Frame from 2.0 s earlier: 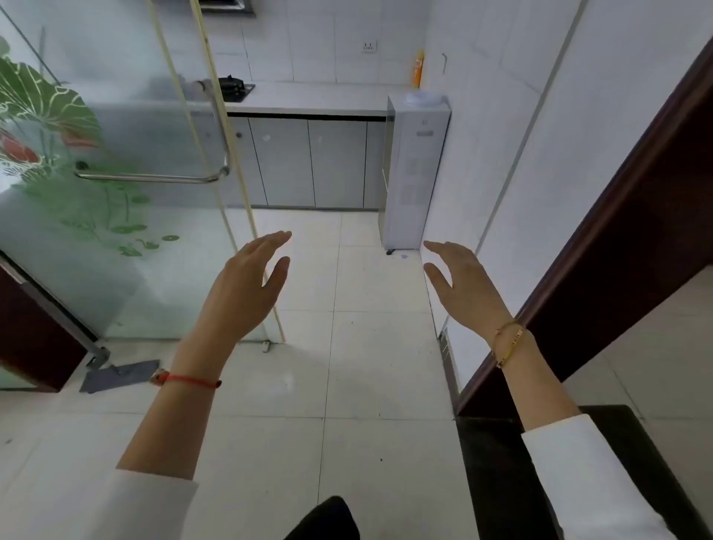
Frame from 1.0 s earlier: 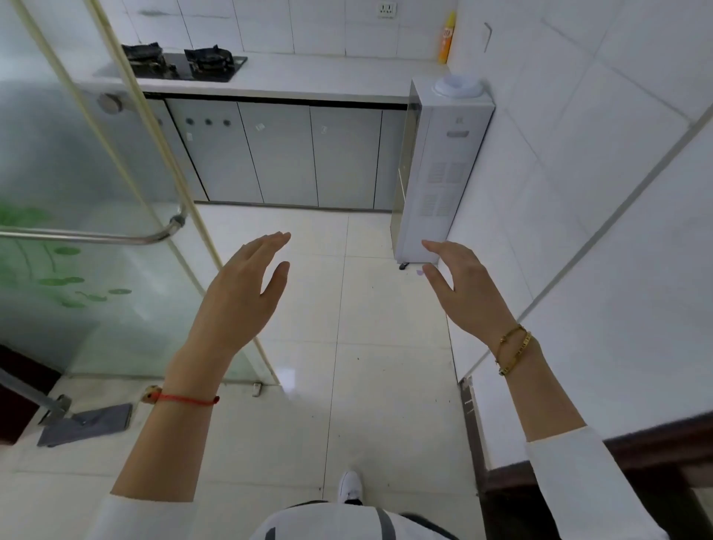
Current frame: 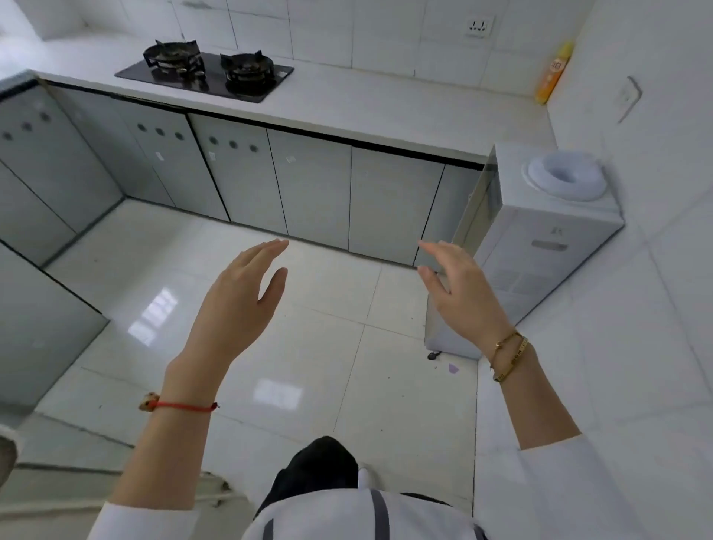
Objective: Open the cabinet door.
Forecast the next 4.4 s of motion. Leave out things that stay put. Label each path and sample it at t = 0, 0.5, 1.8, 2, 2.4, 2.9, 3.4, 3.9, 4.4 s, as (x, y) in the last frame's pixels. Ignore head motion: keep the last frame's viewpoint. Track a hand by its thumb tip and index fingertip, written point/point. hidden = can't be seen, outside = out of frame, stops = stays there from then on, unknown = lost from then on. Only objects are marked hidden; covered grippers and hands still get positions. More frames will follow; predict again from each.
left hand: (280, 272)/(283, 243) (279, 172)/(280, 157) (292, 86)/(293, 82) (300, 111)/(300, 107) (313, 153)/(313, 148) (328, 156)/(330, 149) (341, 145)/(343, 140) (338, 146)/(341, 143) (334, 161)/(331, 152)
right hand: (423, 266)/(421, 244) (371, 168)/(370, 158) (344, 87)/(343, 83) (345, 108)/(344, 102) (348, 139)/(348, 130) (348, 149)/(348, 138) (351, 146)/(352, 135) (351, 149)/(350, 137) (342, 160)/(339, 150)

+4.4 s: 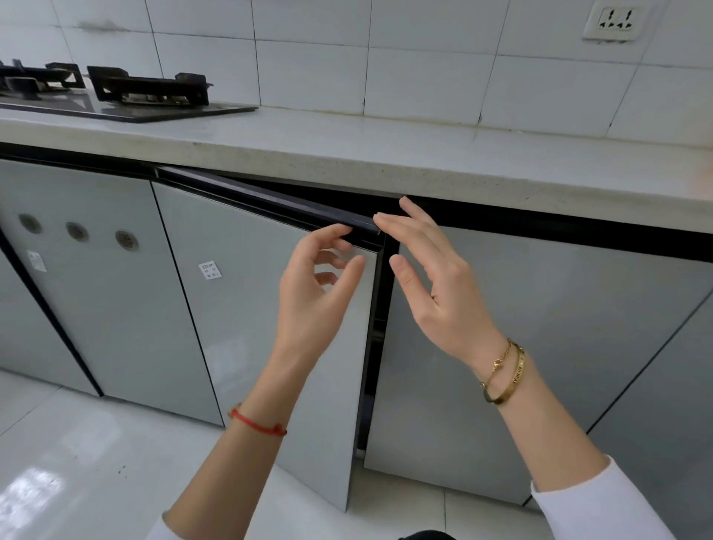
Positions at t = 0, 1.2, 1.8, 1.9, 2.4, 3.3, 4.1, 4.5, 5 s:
grey cabinet door with a small square sticker: (273, 332) (165, 397) (120, 392) (113, 391) (108, 379) (118, 362) stops
left hand: (359, 258)/(349, 229) (19, 415)/outside outside outside outside outside (339, 273)/(341, 242) (403, 245)/(399, 224) (401, 263)/(403, 240)
right hand: (394, 253)/(381, 218) (18, 350)/outside outside outside outside (78, 319)/(56, 269) (392, 245)/(392, 207) (417, 240)/(419, 200) (416, 251)/(421, 208)

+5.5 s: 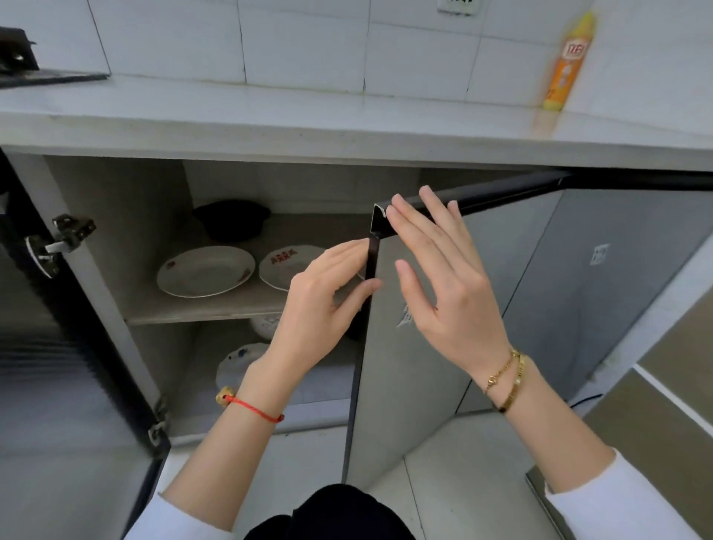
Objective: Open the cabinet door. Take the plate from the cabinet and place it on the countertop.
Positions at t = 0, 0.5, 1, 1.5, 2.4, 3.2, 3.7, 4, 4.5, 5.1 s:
grey cabinet door with a torn sticker: (446, 328) (484, 374) (574, 395) (615, 403) (638, 395) (645, 401) stops
left hand: (377, 276)/(377, 239) (491, 354)/(487, 304) (700, 438)/(681, 371) outside outside (535, 303)/(534, 259) (275, 293)/(269, 262) (199, 302)/(191, 276) (174, 284)/(160, 270) (171, 286)/(159, 284)
right hand: (403, 252)/(400, 205) (527, 316)/(541, 260) outside outside outside (652, 296)/(659, 246) (387, 284)/(384, 256) (310, 279)/(306, 255) (257, 271)/(261, 255) (250, 259)/(256, 257)

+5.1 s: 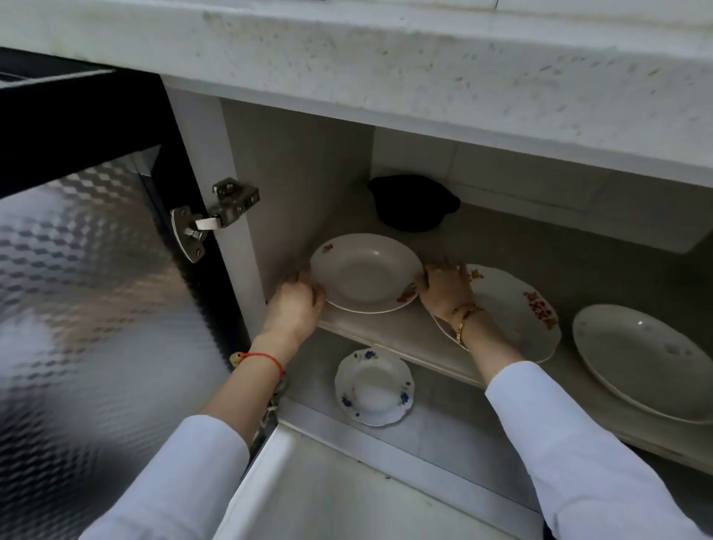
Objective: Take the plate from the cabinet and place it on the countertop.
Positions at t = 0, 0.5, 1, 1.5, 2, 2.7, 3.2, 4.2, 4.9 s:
white plate with orange fruit motif: (367, 273) (364, 268) (361, 315) (348, 400) (328, 418) hidden hidden outside outside
left hand: (320, 286)/(309, 276) (308, 284)/(309, 260) (285, 343)/(292, 297) (267, 442)/(278, 384) (244, 467)/(238, 411) unknown
right hand: (419, 274)/(426, 271) (423, 272)/(424, 280) (436, 328)/(432, 323) (427, 423)/(425, 412) (409, 439)/(407, 430) unknown

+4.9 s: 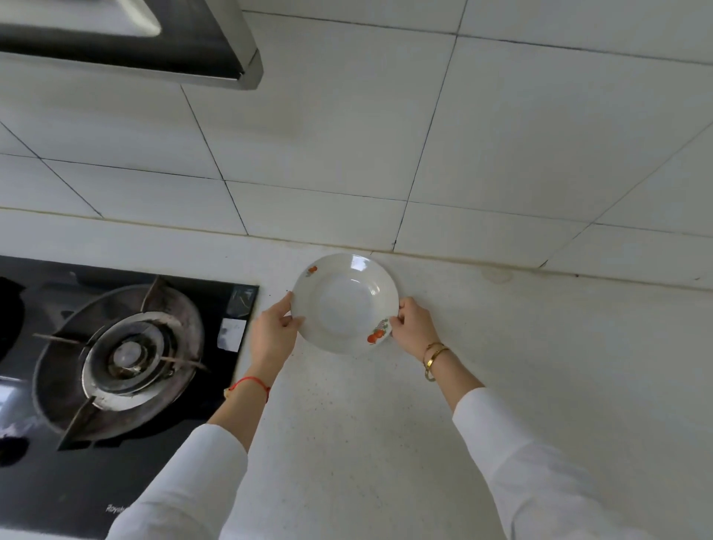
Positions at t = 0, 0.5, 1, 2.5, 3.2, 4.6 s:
scalloped white plate with red patterns: (417, 496) (417, 496) (417, 496) (417, 496) (417, 496) (416, 471)
left hand: (300, 319)/(292, 292) (301, 309)/(290, 285) (300, 338)/(291, 305) outside outside (385, 478)/(377, 457)
right hand: (395, 317)/(396, 312) (392, 312)/(396, 307) (428, 335)/(437, 306) outside outside (444, 482)/(450, 468)

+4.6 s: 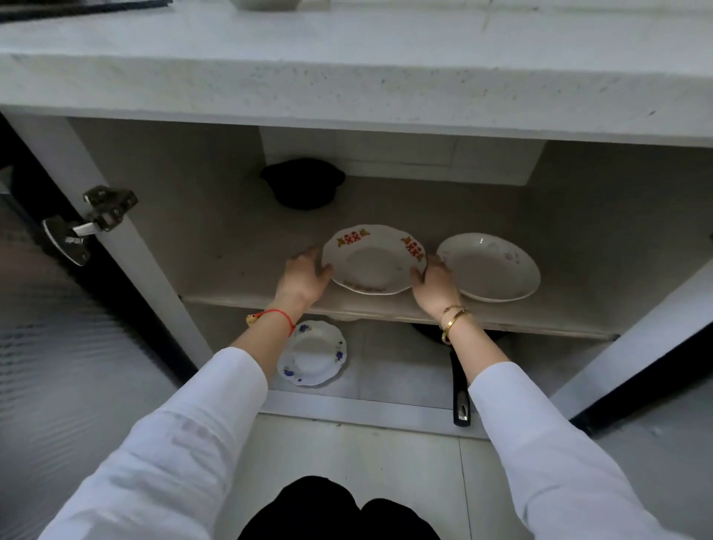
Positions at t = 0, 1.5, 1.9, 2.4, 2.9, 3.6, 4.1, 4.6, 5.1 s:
scalloped white plate with red patterns: (374, 259) (342, 325) (319, 337) (286, 317) (100, 314) hidden hidden outside outside
left hand: (329, 264)/(322, 247) (290, 358)/(269, 317) (268, 374)/(237, 336) (222, 359)/(194, 318) outside unknown
right hand: (414, 266)/(424, 262) (398, 351)/(401, 318) (375, 362)/(379, 324) (340, 340)/(351, 297) (215, 346)/(272, 248) unknown

